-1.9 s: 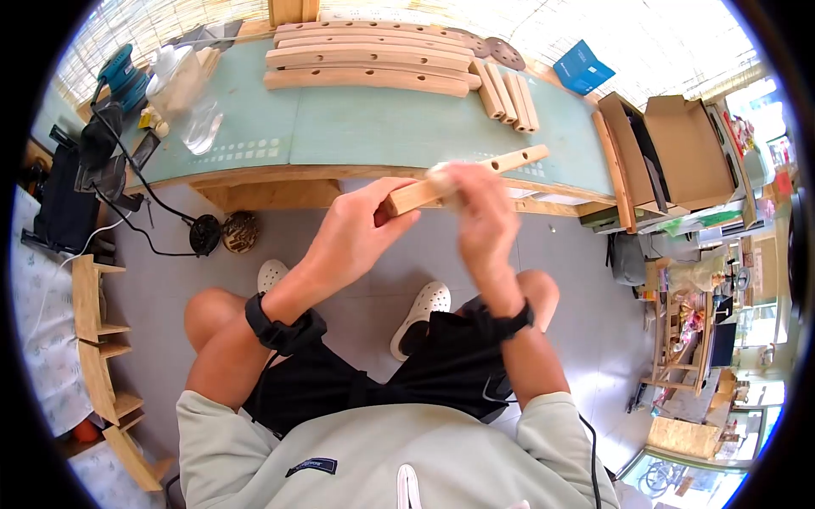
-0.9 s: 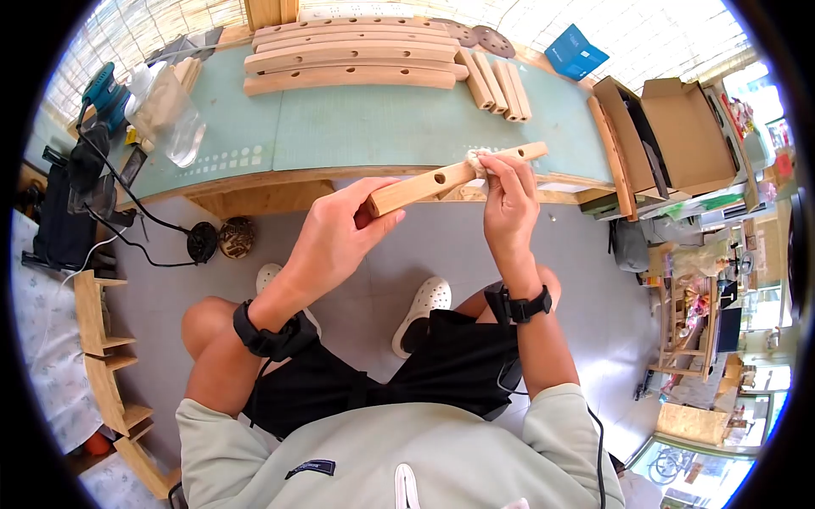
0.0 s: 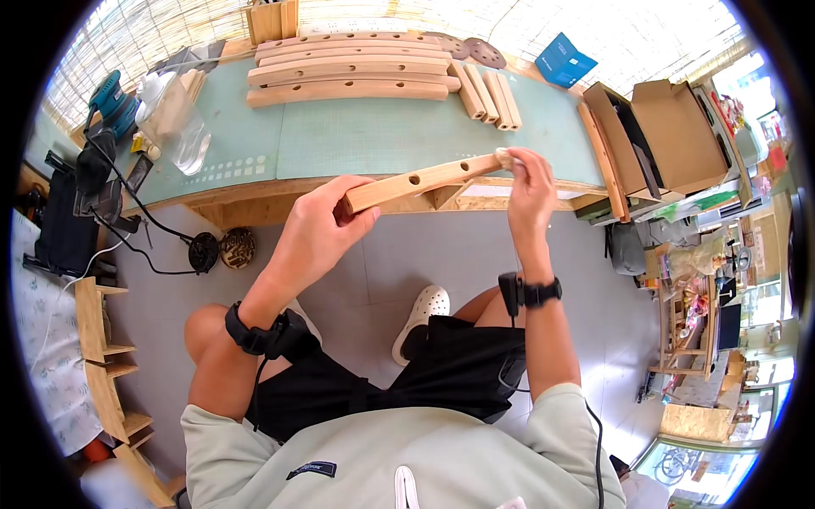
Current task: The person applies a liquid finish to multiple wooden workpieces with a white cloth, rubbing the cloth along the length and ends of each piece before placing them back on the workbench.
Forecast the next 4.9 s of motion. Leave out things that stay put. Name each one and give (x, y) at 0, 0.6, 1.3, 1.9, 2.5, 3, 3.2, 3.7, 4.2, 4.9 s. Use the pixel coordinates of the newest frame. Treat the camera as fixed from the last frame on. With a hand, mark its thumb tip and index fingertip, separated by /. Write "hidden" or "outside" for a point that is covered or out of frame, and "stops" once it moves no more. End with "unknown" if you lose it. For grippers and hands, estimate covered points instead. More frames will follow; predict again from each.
white cloth: (506, 159) (474, 168) (522, 154) (518, 149) (513, 163) (550, 175) (523, 172) (489, 157) (483, 193) (414, 276)
long wooden bar with holes: (433, 177) (443, 178) (446, 180) (445, 182) (442, 196) (440, 192) (446, 191) (438, 187) (392, 216) (386, 268)
left hand: (378, 211)/(371, 183) (386, 210)/(376, 186) (391, 216)/(382, 194) (392, 220)/(382, 199) (403, 227)/(400, 189) (384, 231)/(411, 208) (381, 231)/(412, 212) (379, 229)/(390, 202) (394, 244)/(383, 196) (417, 287)/(419, 238)
right hand: (516, 156)/(511, 144) (492, 173)/(480, 158) (534, 154)/(527, 143) (529, 149)/(520, 140) (515, 162)/(510, 153) (561, 163)/(561, 152) (538, 160)/(535, 148) (502, 164)/(495, 150) (505, 180)/(495, 151) (415, 260)/(387, 241)

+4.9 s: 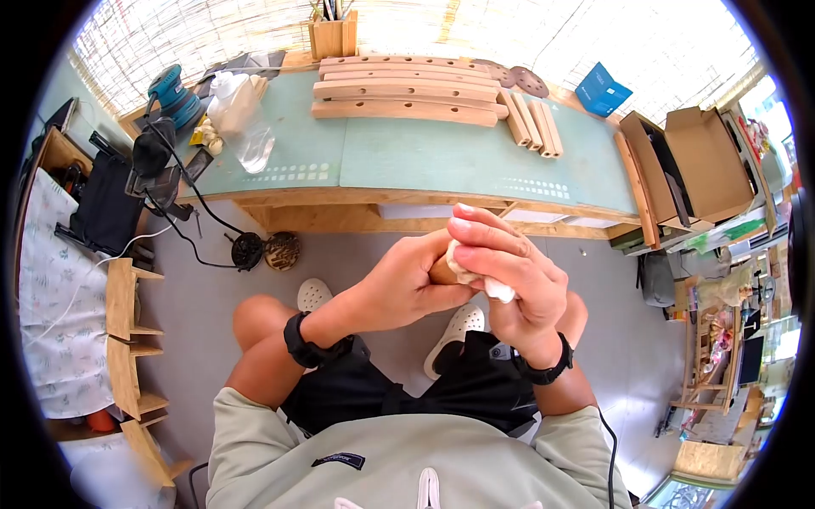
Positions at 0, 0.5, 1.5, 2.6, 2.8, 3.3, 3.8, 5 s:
white cloth: (476, 271) (531, 260) (544, 271) (534, 269) (508, 265) (514, 281) (504, 285) (481, 290)
long wooden bar with holes: (444, 270) (455, 262) (457, 267) (436, 262) (441, 267) (443, 276) (442, 278) (464, 278)
left hand: (470, 289)/(475, 246) (476, 281)/(465, 268) (475, 286)/(465, 272) (461, 279)/(459, 242) (471, 275)/(466, 241) (474, 294)/(466, 262) (470, 290)/(458, 265) (473, 288)/(479, 262)
right hand: (476, 259)/(458, 239) (533, 260)/(531, 227) (541, 272)/(541, 247) (550, 234)/(510, 223) (501, 242)/(477, 236) (505, 262)/(479, 253) (481, 279)/(470, 268) (480, 256)/(466, 254)

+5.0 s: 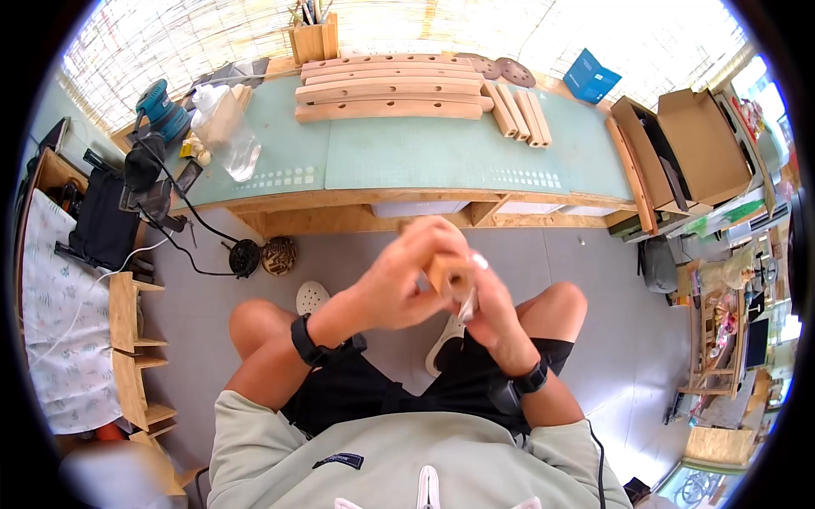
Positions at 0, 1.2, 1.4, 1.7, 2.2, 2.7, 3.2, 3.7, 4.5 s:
white cloth: (471, 286) (493, 265) (465, 266) (482, 263) (481, 280) (492, 272) (498, 275) (475, 275) (512, 243)
long wooden bar with holes: (447, 275) (443, 248) (437, 267) (403, 261) (420, 271) (424, 264) (436, 271) (411, 267) (439, 268)
left hand: (458, 284)/(461, 258) (455, 253)/(451, 235) (459, 271)/(456, 244) (450, 264)/(454, 242) (462, 269)/(462, 244) (452, 260)/(455, 234) (459, 261)/(467, 238) (455, 273)/(468, 241) (463, 264)/(465, 244)
right hand: (469, 251)/(454, 250) (500, 236)/(482, 230) (445, 253)/(435, 245) (469, 243)/(460, 237) (472, 254)/(457, 252) (489, 247)/(468, 243) (505, 247)/(485, 246) (469, 253)/(454, 256) (520, 219)/(506, 214)

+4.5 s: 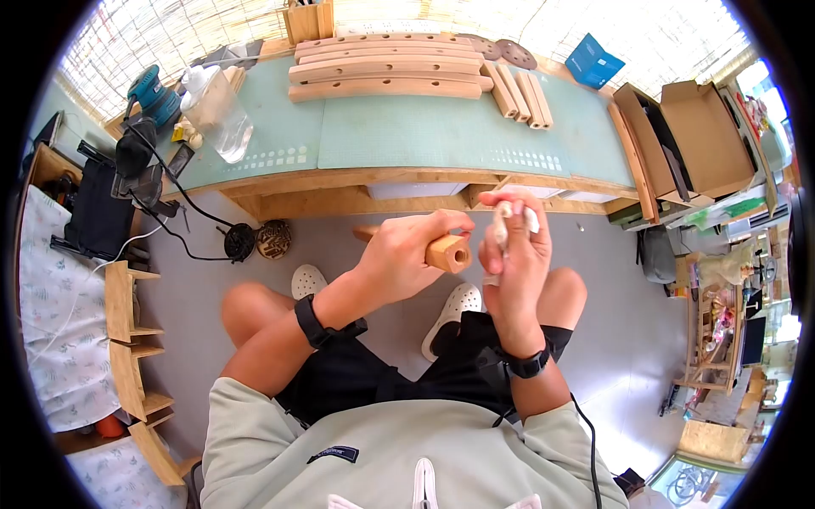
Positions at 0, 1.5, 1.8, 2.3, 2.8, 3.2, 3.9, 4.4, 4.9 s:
white cloth: (512, 224) (564, 169) (545, 172) (525, 198) (498, 131) (432, 163) (378, 199) (482, 146) (526, 137)
long wooden bar with holes: (436, 251) (622, 154) stops
long wooden bar with holes: (386, 87) (386, 87) (390, 85) (397, 98) (427, 159) (443, 150) (434, 153) (430, 167) (429, 164)
left hand: (460, 246)/(462, 224) (325, 98)/(317, 76) (336, 106)/(321, 83) (340, 109)/(331, 91) (383, 187)/(379, 166) (377, 190)/(375, 166) (361, 197)/(357, 179) (366, 201)/(364, 192) (356, 207)/(354, 183)
right hand: (520, 199)/(505, 193) (580, 142)/(559, 135) (556, 158)/(539, 139) (529, 182)/(520, 177) (507, 134)/(500, 113) (447, 169)/(428, 145) (384, 201)/(370, 174) (478, 155)/(469, 135) (523, 142)/(522, 112)

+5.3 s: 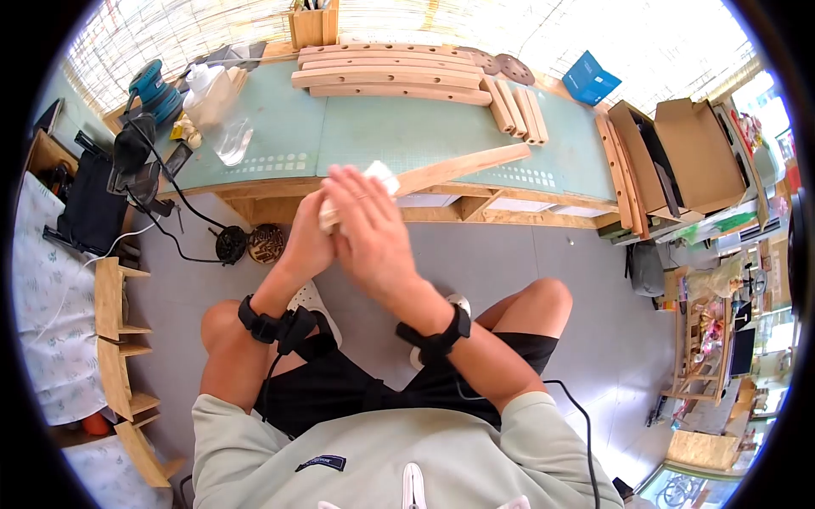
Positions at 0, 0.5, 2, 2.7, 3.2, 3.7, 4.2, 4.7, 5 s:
white cloth: (367, 186) (530, 147) (448, 151) (511, 133) (380, 175) (449, 207) (502, 210) (501, 220) (522, 217)
long wooden bar with holes: (436, 173) (433, 166) (418, 167) (415, 169) (420, 167) (406, 138) (399, 133) stops
long wooden bar with holes: (387, 76) (387, 76) (387, 76) (387, 76) (387, 76) (387, 76) (387, 76) (405, 77) (418, 166)
left hand: (361, 210)/(360, 185) (357, 185)/(364, 190) (370, 203)/(374, 175) (353, 186)/(356, 202) (365, 203)/(368, 184) (327, 144)/(320, 125) (324, 81)/(322, 57) (329, 97)/(324, 77) (350, 176)/(343, 152)
right hand: (340, 221)/(334, 176) (532, 151)/(529, 128) (432, 160)/(426, 136) (515, 133)/(509, 116) (368, 202)/(353, 170) (463, 192)/(446, 180) (517, 198)/(505, 184) (516, 207)/(503, 193) (530, 210)/(520, 193)

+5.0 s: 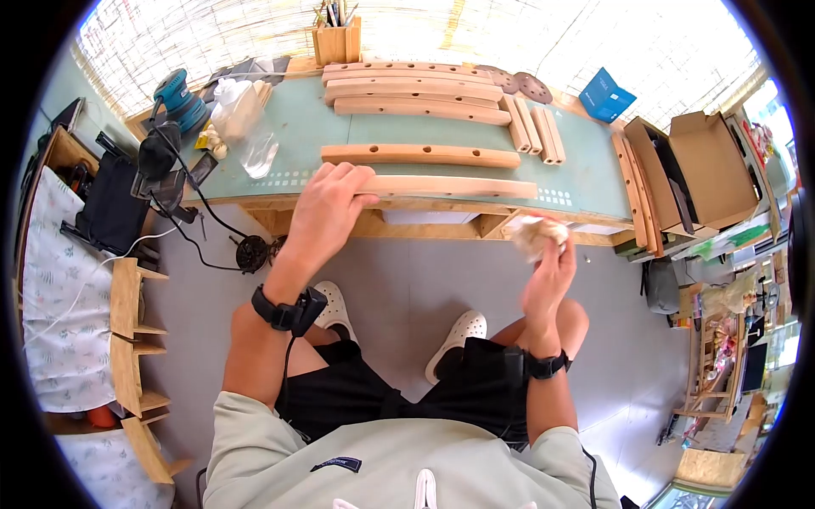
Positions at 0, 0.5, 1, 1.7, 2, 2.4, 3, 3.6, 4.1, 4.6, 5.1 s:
white cloth: (539, 237) (529, 176) (526, 178) (505, 208) (543, 170) (485, 197) (549, 197) (450, 203) (563, 185) (587, 200) (559, 186)
long wooden bar with holes: (439, 186) (442, 197) (458, 206) (463, 200) (462, 197) (456, 200) (457, 205) (462, 196) (462, 211) (450, 228) (465, 193)
left hand: (374, 194)/(367, 170) (392, 227)/(384, 205) (428, 235)/(427, 209) (413, 219)/(421, 204) (407, 217)/(419, 200) (417, 235)/(424, 205) (397, 211)/(413, 206) (416, 235)/(421, 206) (397, 215)/(409, 218) (381, 188)/(399, 194) (382, 190)/(400, 186)
right hand: (546, 229)/(537, 213) (531, 178)/(530, 160) (521, 186)/(516, 164) (503, 212)/(500, 182) (551, 171)/(547, 153) (471, 200)/(465, 176) (556, 198)/(551, 172) (430, 223)/(419, 198) (563, 180)/(563, 159) (586, 203)/(587, 182) (565, 186)/(562, 167)

